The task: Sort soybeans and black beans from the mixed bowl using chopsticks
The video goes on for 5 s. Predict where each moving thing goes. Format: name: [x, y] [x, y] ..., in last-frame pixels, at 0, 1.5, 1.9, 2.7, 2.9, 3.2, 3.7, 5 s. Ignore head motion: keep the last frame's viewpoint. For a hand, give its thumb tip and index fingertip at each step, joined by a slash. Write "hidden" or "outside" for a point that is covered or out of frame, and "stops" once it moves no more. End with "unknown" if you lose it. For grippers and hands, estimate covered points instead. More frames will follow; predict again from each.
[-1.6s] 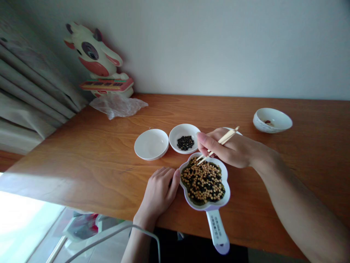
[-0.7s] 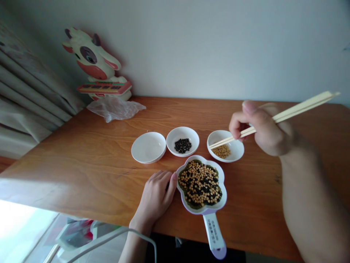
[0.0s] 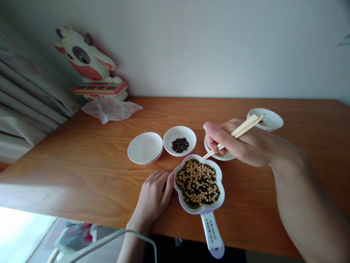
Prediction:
pair of wooden chopsticks: [232, 137] [215, 150] [213, 152] [212, 152] [211, 152] [209, 153] [219, 146] [210, 153]
right hand: [207, 131]/[219, 154] [192, 148]/[213, 163] [190, 150]/[214, 162] [189, 147]/[211, 161] [189, 150]/[212, 162] [188, 151]/[210, 163] [195, 140]/[213, 161] [187, 150]/[210, 163]

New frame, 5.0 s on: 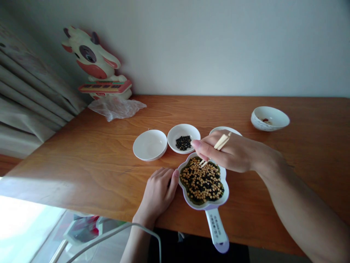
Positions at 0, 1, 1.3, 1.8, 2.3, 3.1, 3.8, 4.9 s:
pair of wooden chopsticks: [215, 150] [214, 150] [218, 146] [220, 145] [219, 145] [234, 138] [269, 124] [215, 154]
right hand: [193, 146]/[215, 159] [192, 144]/[213, 160] [196, 140]/[212, 160] [198, 139]/[215, 158] [196, 139]/[214, 159] [210, 130]/[224, 152] [246, 111]/[246, 135] [192, 151]/[207, 163]

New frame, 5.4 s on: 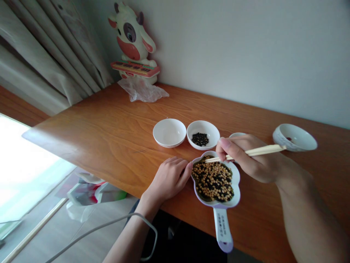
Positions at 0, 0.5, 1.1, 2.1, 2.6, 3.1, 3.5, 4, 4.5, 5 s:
pair of wooden chopsticks: [242, 154] [244, 155] [244, 155] [321, 130] [319, 132] [309, 132] [270, 149] [244, 154] stops
right hand: [220, 144]/[225, 162] [221, 144]/[227, 162] [221, 143]/[226, 163] [318, 101]/[296, 136] [299, 114]/[286, 141] [291, 120]/[281, 143] [249, 134]/[249, 160] [224, 144]/[236, 163] [223, 141]/[232, 161] [222, 143]/[233, 163]

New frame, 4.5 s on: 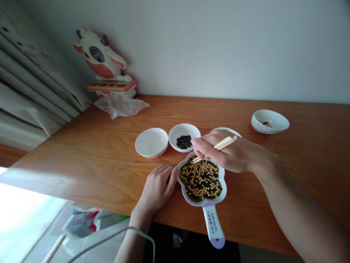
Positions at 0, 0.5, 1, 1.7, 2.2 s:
pair of wooden chopsticks: [213, 150] [213, 150] [212, 150] [252, 122] [239, 127]
right hand: [192, 142]/[208, 158] [191, 144]/[210, 160] [191, 142]/[206, 160] [234, 114]/[243, 134] [223, 121]/[238, 139]

